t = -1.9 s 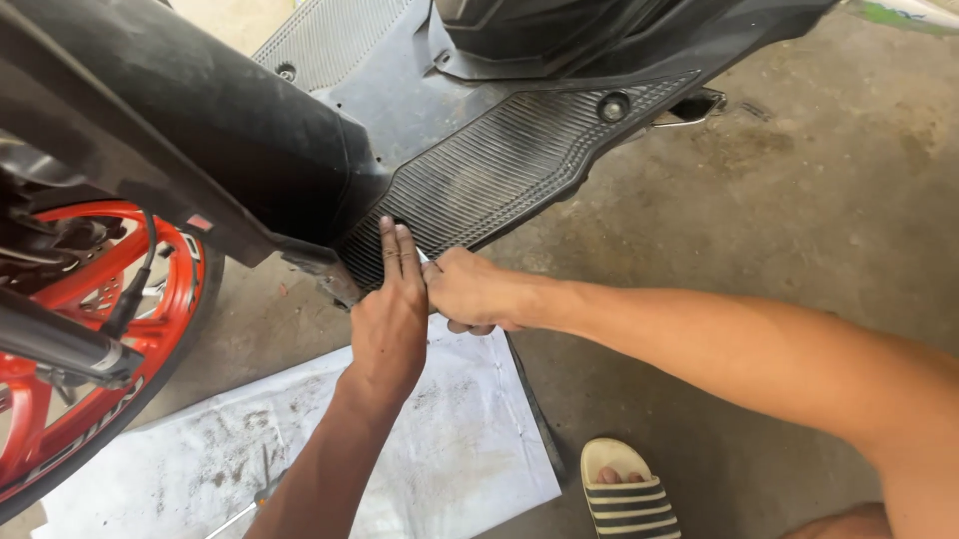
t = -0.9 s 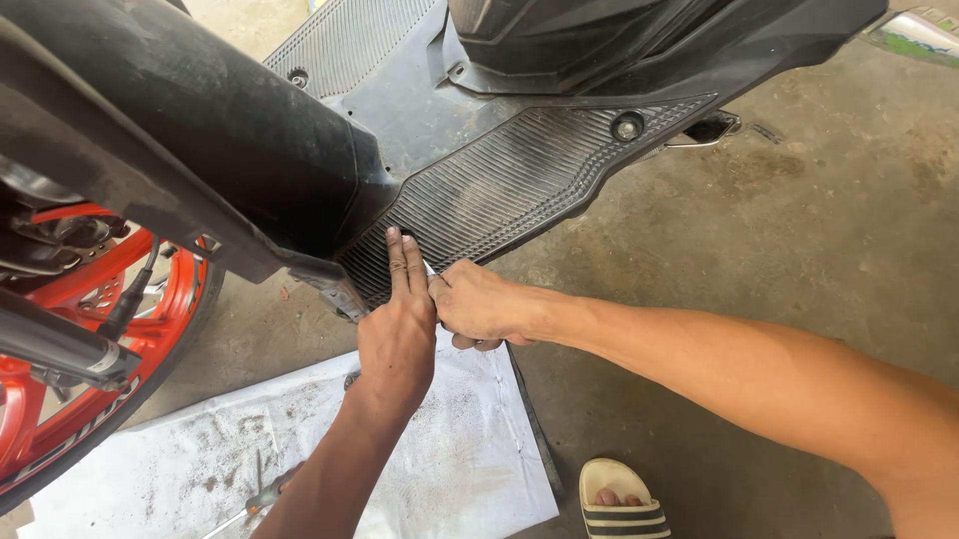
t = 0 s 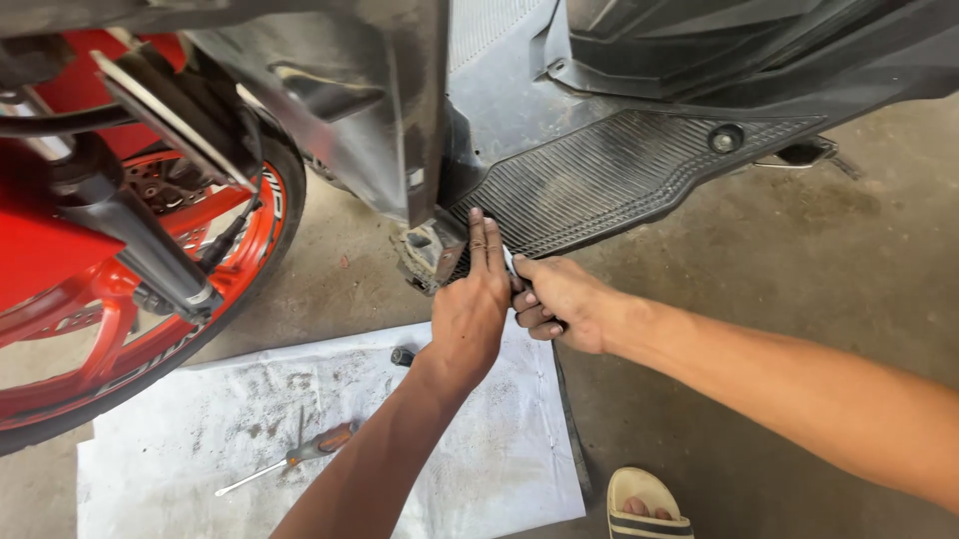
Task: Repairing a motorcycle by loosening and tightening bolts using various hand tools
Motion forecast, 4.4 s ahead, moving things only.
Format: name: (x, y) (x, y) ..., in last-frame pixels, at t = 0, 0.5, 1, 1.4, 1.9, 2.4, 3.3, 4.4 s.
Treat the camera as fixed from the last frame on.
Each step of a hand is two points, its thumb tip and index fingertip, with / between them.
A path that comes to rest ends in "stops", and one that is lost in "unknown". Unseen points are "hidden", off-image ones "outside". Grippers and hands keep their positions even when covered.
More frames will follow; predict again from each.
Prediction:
silver combination wrench: (509, 265) (508, 250) (494, 240) (484, 236) (538, 277) (278, 429) outside outside
left hand: (495, 278)/(488, 221) (484, 275)/(486, 216) (475, 268)/(479, 208) (482, 325)/(487, 251) (424, 365)/(410, 312) (308, 457)/(231, 398) outside outside
right hand: (513, 258)/(519, 282) (502, 249)/(519, 284) (489, 242)/(519, 279) (491, 236)/(506, 269) (521, 289)/(506, 305) (293, 421)/(303, 437) (278, 528)/(275, 507) outside

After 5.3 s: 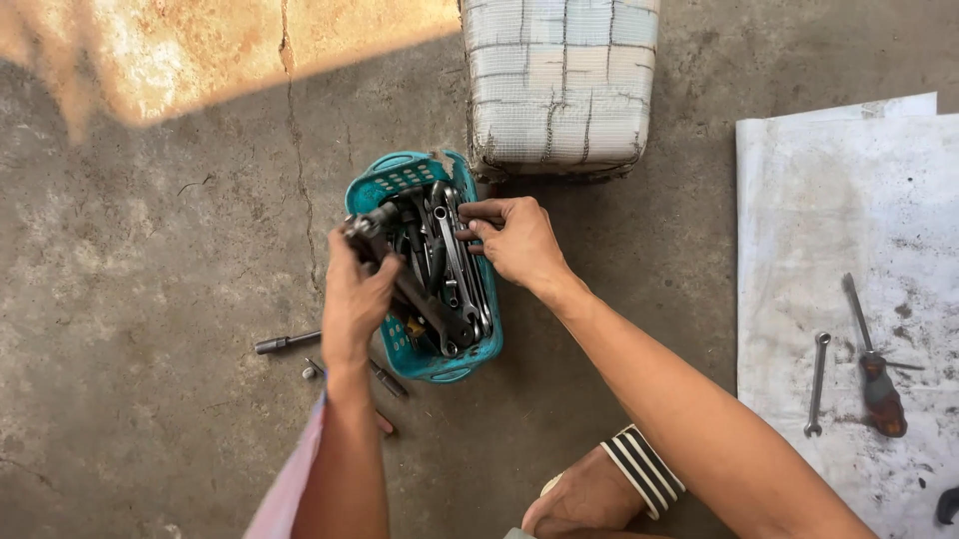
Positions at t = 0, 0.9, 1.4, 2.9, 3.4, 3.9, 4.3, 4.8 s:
flat blade tool with black handle: (412, 292) (435, 270) (448, 257) (384, 242) hidden hidden hidden (446, 410)
left hand: (397, 256)/(370, 223) (356, 248)/(362, 221) (443, 326)/(418, 275) (412, 268)/(353, 222) (437, 232)/(443, 221) (433, 232)/(421, 216) (441, 263)/(425, 224) (428, 288)/(417, 271)
right hand: (477, 225)/(461, 209) (435, 273)/(458, 248) (449, 272)/(461, 235) (460, 319)/(477, 267) (437, 350)/(424, 337) (454, 302)/(440, 296) (473, 301)/(456, 290) (478, 298)/(462, 291)

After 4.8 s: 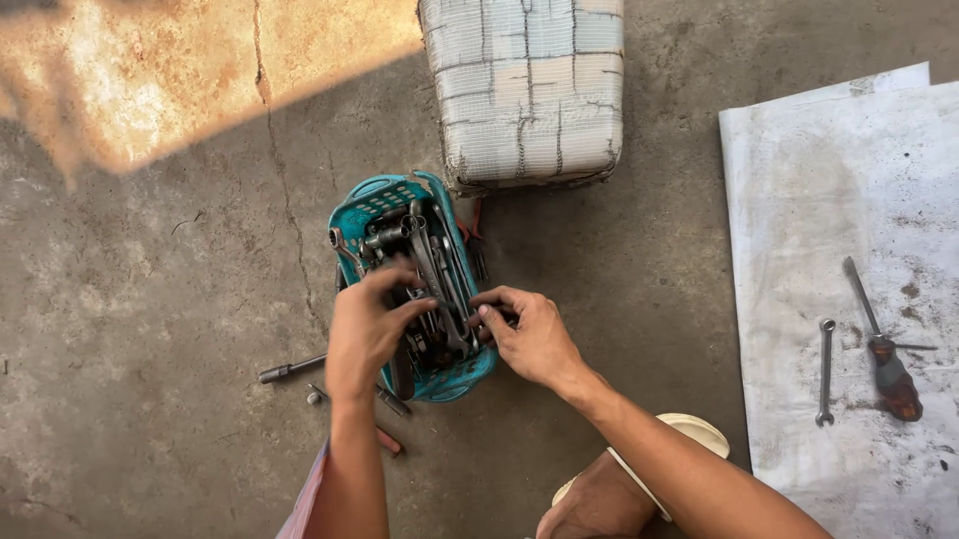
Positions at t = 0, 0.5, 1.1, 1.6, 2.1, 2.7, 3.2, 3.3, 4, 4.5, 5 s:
slim silver L-shaped socket wrench: hidden (455, 311) (447, 256) (419, 278) (746, 322) (625, 297) (404, 310) (418, 312) outside outside outside
thick steel L-shaped socket wrench: hidden hidden hidden (496, 305) (788, 358) (650, 360) (432, 362) hidden hidden hidden hidden
left hand: (438, 301)/(427, 284) (432, 333)/(436, 317) (460, 286)/(444, 265) (462, 278)/(440, 257) (825, 374)/(801, 322) (623, 291)/(633, 264) (410, 322)/(395, 300) (430, 317)/(405, 284) outside outside outside
right hand: (488, 309)/(473, 302) (507, 289)/(493, 280) (512, 292)/(498, 284) (541, 274)/(524, 262) (807, 336)/(757, 323) (653, 319)/(633, 288) (442, 346)/(434, 320) (449, 342)/(440, 298) outside outside outside

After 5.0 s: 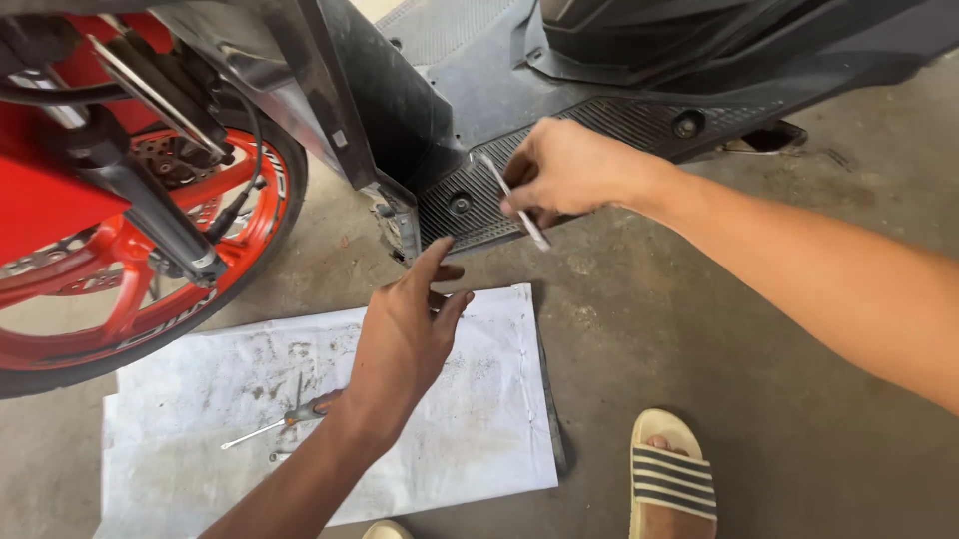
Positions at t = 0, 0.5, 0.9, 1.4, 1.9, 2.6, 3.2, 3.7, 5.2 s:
slim silver L-shaped socket wrench: (509, 198) (442, 171) (458, 176) (474, 201) (471, 197) (445, 201) (466, 206) (468, 204) (353, 313)
left hand: (464, 296)/(448, 241) (475, 293)/(472, 255) (457, 286)/(450, 249) (475, 264)/(442, 195) (444, 263)/(439, 205) (443, 264)/(455, 265) (454, 253)/(453, 236) (451, 253)/(458, 247) (376, 353)/(363, 354)
right hand: (512, 210)/(504, 195) (438, 178)/(441, 176) (465, 185)/(474, 195) (492, 206)/(499, 215) (462, 203)/(464, 209) (445, 198)/(436, 188) (461, 201)/(459, 187) (461, 201)/(469, 193) (343, 290)/(332, 279)

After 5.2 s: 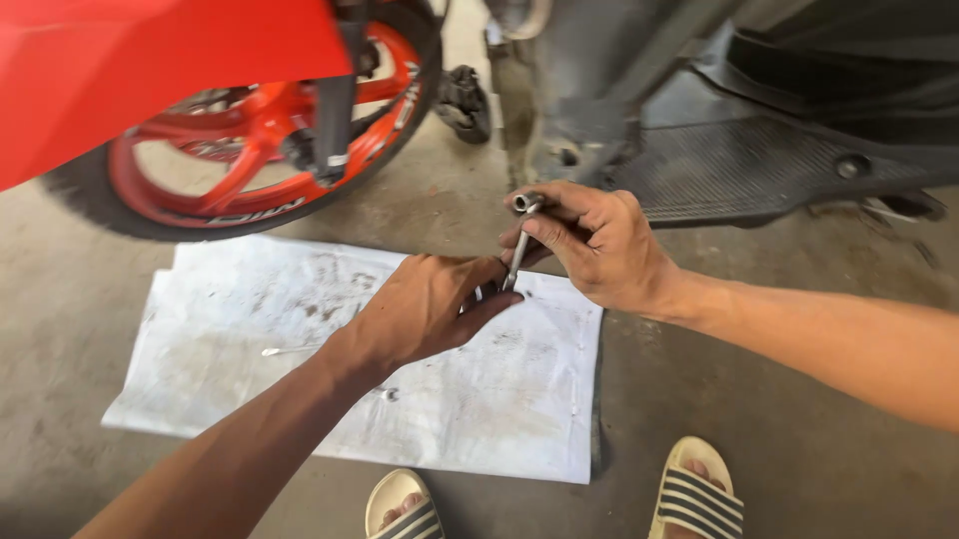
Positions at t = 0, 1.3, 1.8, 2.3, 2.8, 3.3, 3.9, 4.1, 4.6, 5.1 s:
slim silver L-shaped socket wrench: (520, 247) (162, 489) outside outside outside outside hidden hidden hidden hidden
left hand: (515, 295)/(496, 291) (162, 531)/(146, 522) outside outside outside outside outside outside outside outside
right hand: (522, 220)/(509, 207) (200, 440)/(190, 428) outside outside outside outside outside outside outside outside

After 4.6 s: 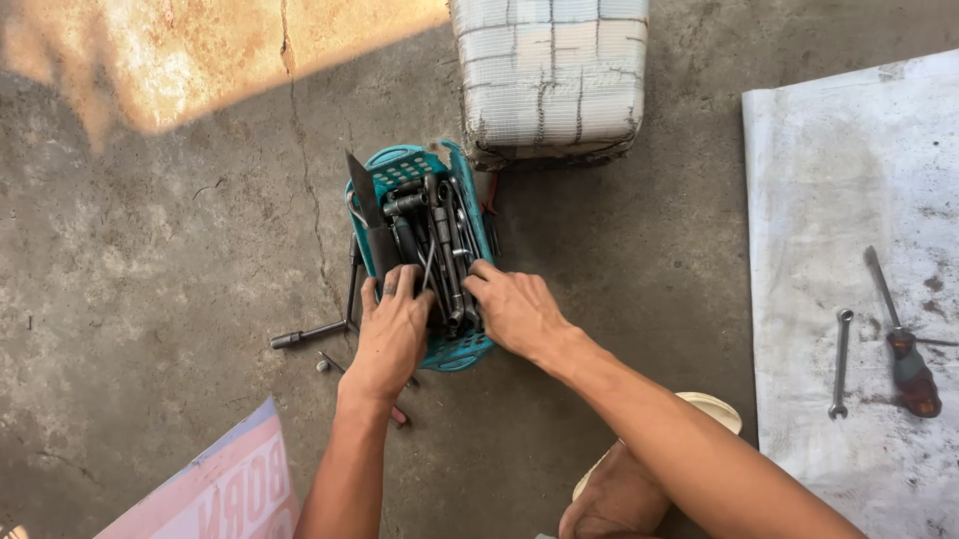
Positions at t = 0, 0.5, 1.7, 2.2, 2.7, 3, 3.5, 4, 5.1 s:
silver combination wrench: (841, 364) (841, 364) (841, 364) (841, 364) (841, 364) (841, 364) (841, 364) (841, 364) (855, 322)
flat blade tool with black handle: (378, 234) (380, 220) (428, 267) (492, 276) (491, 280) (491, 276) (491, 276) hidden hidden
left hand: (416, 324)/(425, 307) (396, 306)/(418, 296) (468, 290)/(418, 272) (482, 301)/(477, 268) (501, 282)/(446, 268) (514, 283)/(465, 241) (884, 321)/(852, 247) outside (930, 334)/(905, 290)
right hand: (485, 301)/(479, 296) (476, 296)/(461, 275) (514, 280)/(505, 260) (517, 271)/(507, 252) (513, 274)/(507, 255) (547, 263)/(556, 231) outside outside outside

